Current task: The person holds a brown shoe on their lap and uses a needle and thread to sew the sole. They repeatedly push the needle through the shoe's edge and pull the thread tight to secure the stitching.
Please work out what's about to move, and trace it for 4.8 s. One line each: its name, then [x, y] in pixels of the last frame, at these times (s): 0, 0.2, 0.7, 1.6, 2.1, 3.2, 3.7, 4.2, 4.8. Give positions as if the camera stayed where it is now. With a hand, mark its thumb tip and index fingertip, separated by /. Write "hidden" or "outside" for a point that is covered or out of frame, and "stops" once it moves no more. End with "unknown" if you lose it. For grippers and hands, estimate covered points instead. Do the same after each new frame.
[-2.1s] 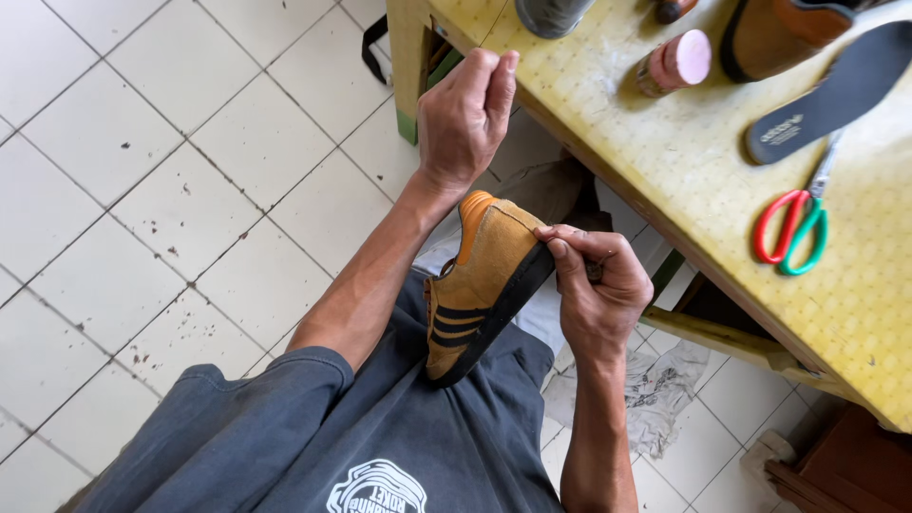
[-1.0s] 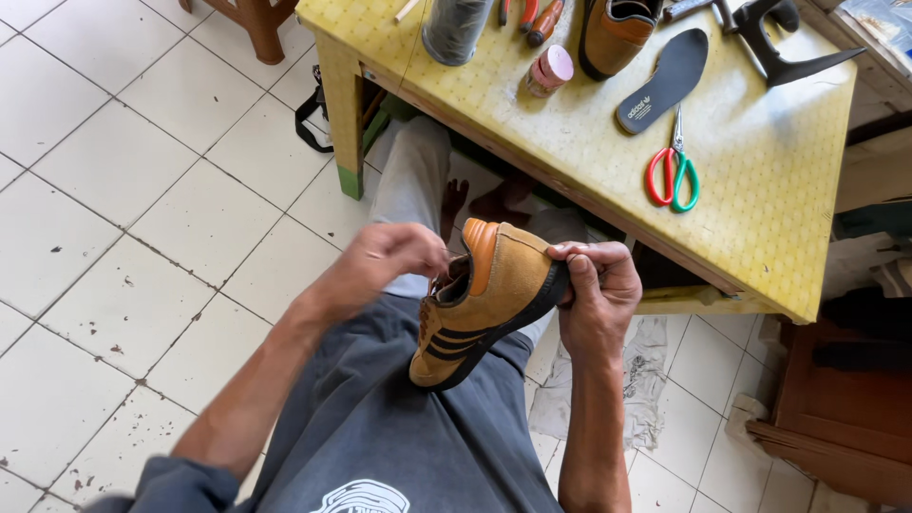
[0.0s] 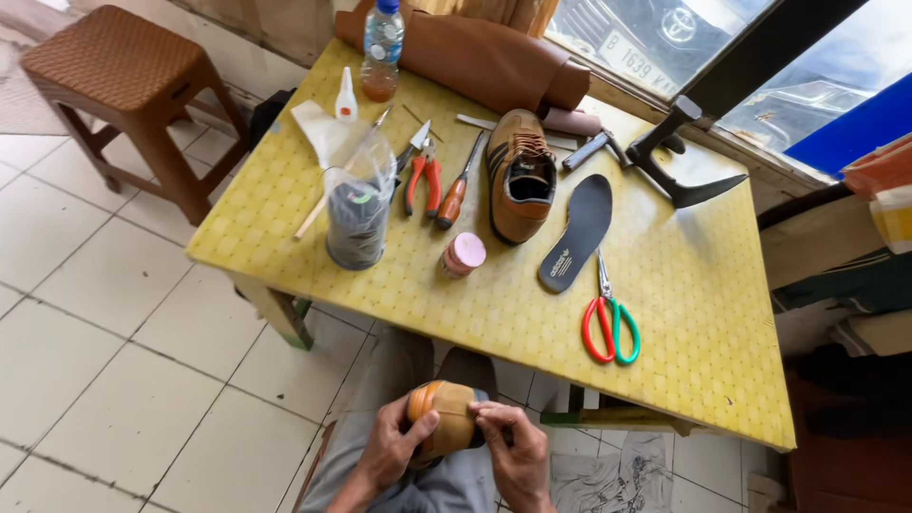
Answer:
brown sneaker with black sole: [447, 419] [448, 418] [437, 400] [413, 379] [444, 401] [473, 399] [477, 393] [479, 395] [492, 395]
stitching awl needle: hidden hidden hidden [455, 366] [503, 414] [543, 459] [530, 440] [531, 442] [546, 447]
left hand: [435, 411]/[442, 405] [439, 411]/[450, 398] [374, 375]/[383, 386] [405, 339]/[403, 345] [355, 380]/[338, 366] [477, 397]/[473, 406] [478, 390]/[486, 396] [480, 394]/[487, 397] [498, 407]/[501, 411]
right hand: [480, 420]/[484, 422] [483, 414]/[483, 414] [480, 391]/[479, 397] [433, 352]/[436, 353] [482, 394]/[485, 395] [530, 460]/[527, 432] [520, 439]/[513, 419] [521, 441]/[515, 423] [535, 440]/[531, 432]

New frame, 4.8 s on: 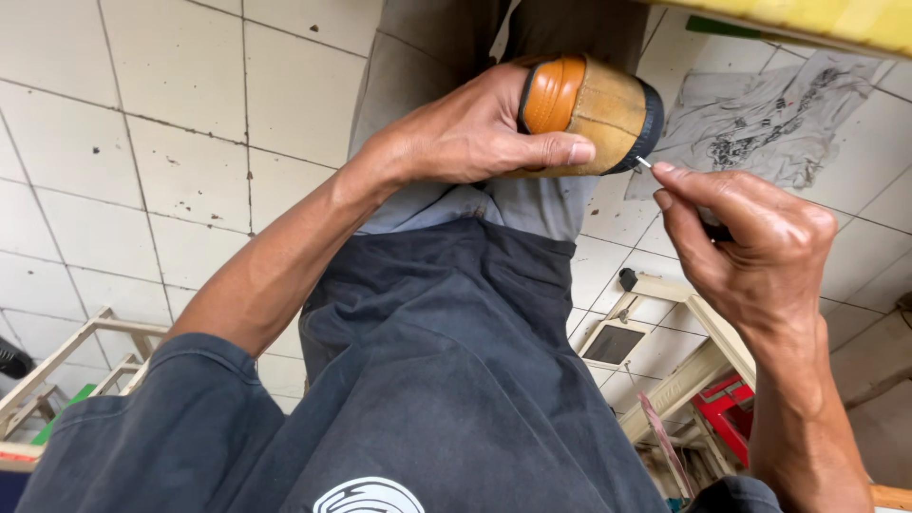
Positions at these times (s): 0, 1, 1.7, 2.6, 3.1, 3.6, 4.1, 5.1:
brown sneaker with black sole: [587, 115] [590, 86] [587, 85] [540, 133] [580, 193] [575, 210] [583, 178] [597, 158]
stitching awl needle: [684, 202] [648, 146] [646, 118] [636, 192] [657, 241] [663, 234] [657, 254] [669, 217]
left hand: [594, 153]/[603, 144] [591, 114]/[537, 119] [597, 50]/[572, 79] [561, 164]/[546, 164] [543, 235]/[534, 213] [499, 189]/[505, 196] [551, 182]/[570, 181] [567, 178]/[578, 187]
right hand: [665, 184]/[660, 173] [662, 144]/[665, 171] [661, 130]/[657, 141] [608, 182]/[609, 172] [633, 236]/[638, 228] [640, 223]/[644, 215] [629, 252]/[642, 237] [643, 209]/[659, 201]

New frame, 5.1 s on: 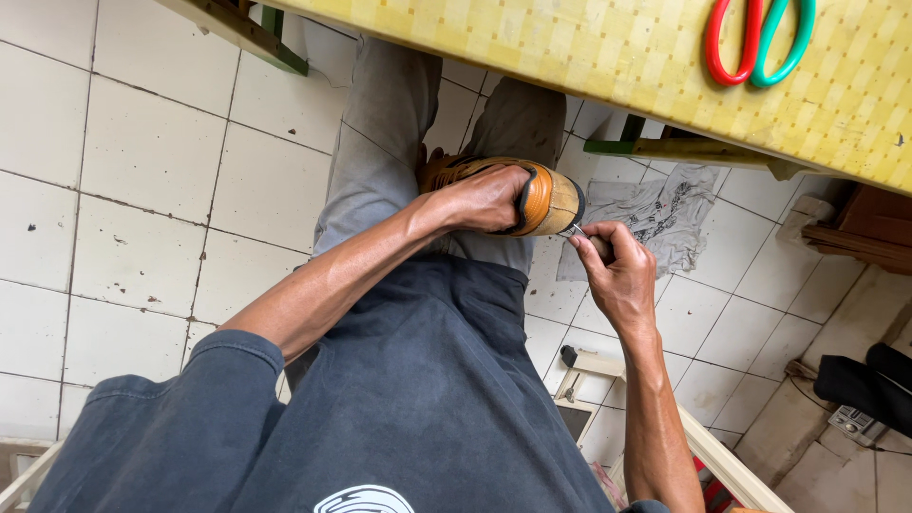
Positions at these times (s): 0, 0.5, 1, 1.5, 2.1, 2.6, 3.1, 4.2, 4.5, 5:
brown sneaker with black sole: [539, 197] [536, 202] [538, 206] [509, 203] [504, 206] [495, 190] [487, 171] stops
stitching awl needle: [593, 242] [579, 240] [580, 242] [575, 252] [553, 256] [604, 268] [560, 279] [546, 236] stops
thin dark sewing thread: hidden hidden hidden [562, 236] [543, 233] [566, 228] [536, 235] [537, 208] stops
left hand: [519, 212]/[528, 218] [502, 214]/[509, 215] [528, 225]/[521, 230] [477, 205]/[469, 210] [512, 199]/[464, 224] [497, 167]/[466, 187] [487, 130]/[463, 160] [486, 136]/[459, 168] [480, 134]/[453, 170] [494, 140]/[458, 164]
right hand: [574, 238]/[584, 232] [566, 241]/[579, 242] [569, 242]/[579, 241] [549, 238]/[567, 222] [535, 245]/[553, 204] [584, 259]/[573, 243] [543, 275]/[549, 260] [538, 231]/[541, 216] stops

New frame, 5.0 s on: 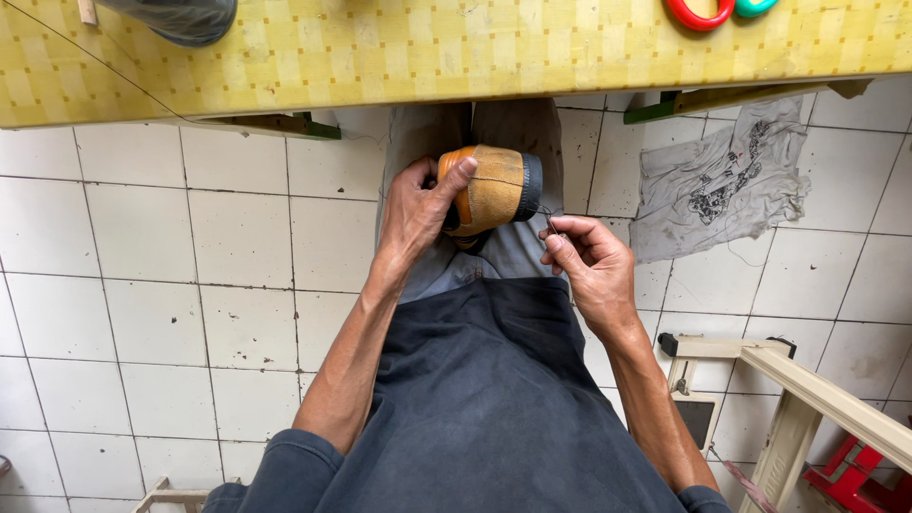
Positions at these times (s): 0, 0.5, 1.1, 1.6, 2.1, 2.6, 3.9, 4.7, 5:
brown sneaker with black sole: [490, 188] [488, 188] [487, 195] [485, 201] [485, 201] [461, 196] [463, 201] [485, 199] [446, 152]
stitching awl needle: [561, 238] [560, 243] hidden hidden [555, 238] [538, 192] [546, 201] [571, 220] [657, 197]
thin dark sewing thread: [546, 214] [544, 217] [709, 244] [577, 236] [538, 228] [517, 175] [333, 174] [484, 165] [569, 160]
left hand: [474, 160]/[454, 190] [469, 158]/[452, 190] [446, 179]/[434, 206] [411, 201]/[418, 215] [395, 125]/[407, 147] [406, 119]/[417, 133] [334, 197]/[304, 182] [520, 237]/[504, 204] [473, 166]/[456, 134]
right hand: [552, 239]/[554, 223] [550, 243]/[552, 227] outside [615, 259]/[611, 253] [558, 243]/[549, 248] [498, 186]/[517, 188] [509, 191]/[526, 193] [539, 196]/[553, 205] [618, 180]/[637, 165]

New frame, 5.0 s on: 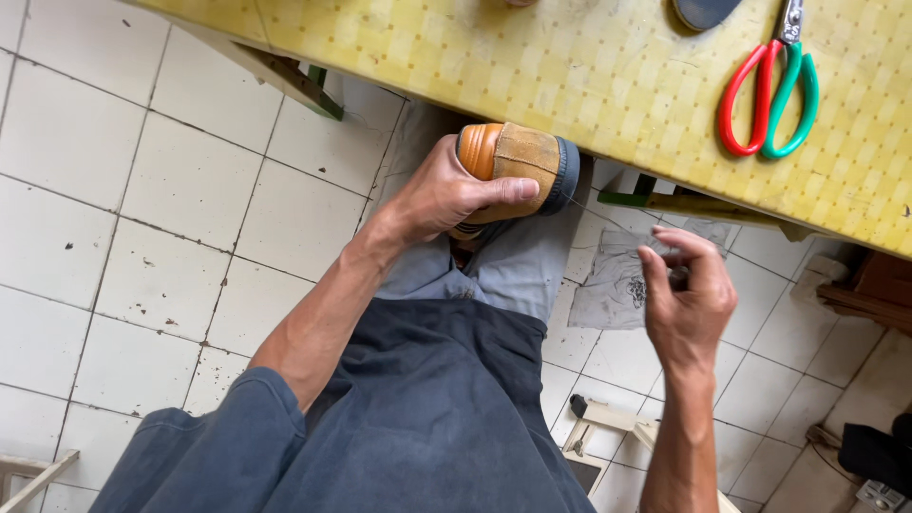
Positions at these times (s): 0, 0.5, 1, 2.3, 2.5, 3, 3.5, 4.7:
stitching awl needle: [673, 271] [621, 233] [603, 209] [614, 215] [616, 215] [605, 210] [573, 194] [583, 213]
left hand: [557, 194]/[542, 161] [536, 189]/[536, 158] [536, 190]/[543, 159] [549, 193]/[534, 169] [551, 193]/[533, 171] [539, 190]/[535, 169] [540, 187]/[524, 184] [530, 217]/[543, 187]
right hand: [644, 247]/[664, 239] [603, 244]/[606, 207] [596, 215]/[586, 192] [588, 217]/[581, 198] [585, 218]/[579, 196] [589, 209]/[595, 210] [585, 200]/[581, 207] [565, 216]/[569, 200]

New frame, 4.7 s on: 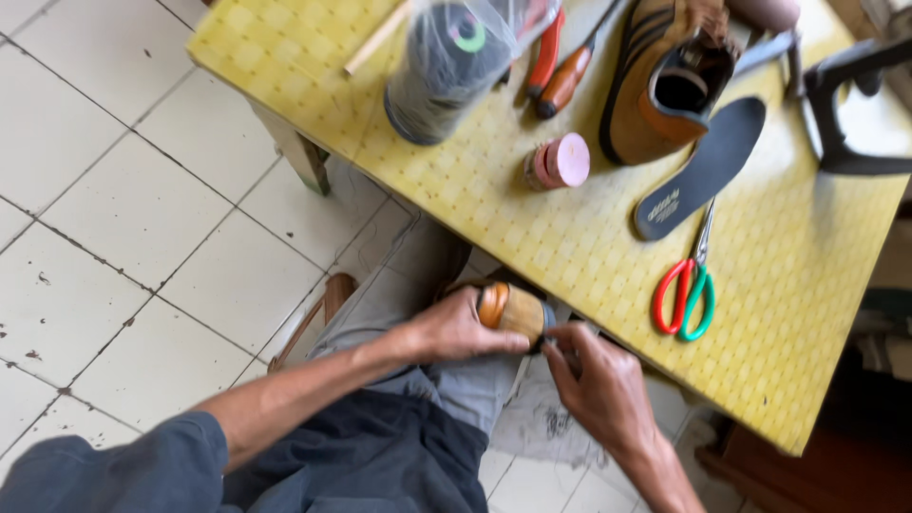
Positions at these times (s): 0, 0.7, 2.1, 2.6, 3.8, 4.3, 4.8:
brown sneaker with black sole: [510, 312] [494, 374] [503, 379] [502, 381] [486, 362] [504, 364] [506, 360]
stitching awl needle: [561, 352] [538, 426] [538, 425] [536, 426] [528, 417] [530, 413] [566, 415]
thin dark sewing thread: hidden hidden hidden hidden hidden [526, 392] [552, 392]
left hand: [526, 347]/[535, 323] [462, 407]/[460, 381] [508, 403]/[503, 403] [481, 388]/[504, 397] [452, 324]/[447, 339] [508, 344]/[477, 351] unknown
right hand: [547, 350]/[552, 338] [523, 415]/[526, 412] [526, 423]/[537, 420] [523, 423]/[540, 424] [513, 398]/[532, 388] [516, 397]/[526, 382] [561, 408]/[561, 393]

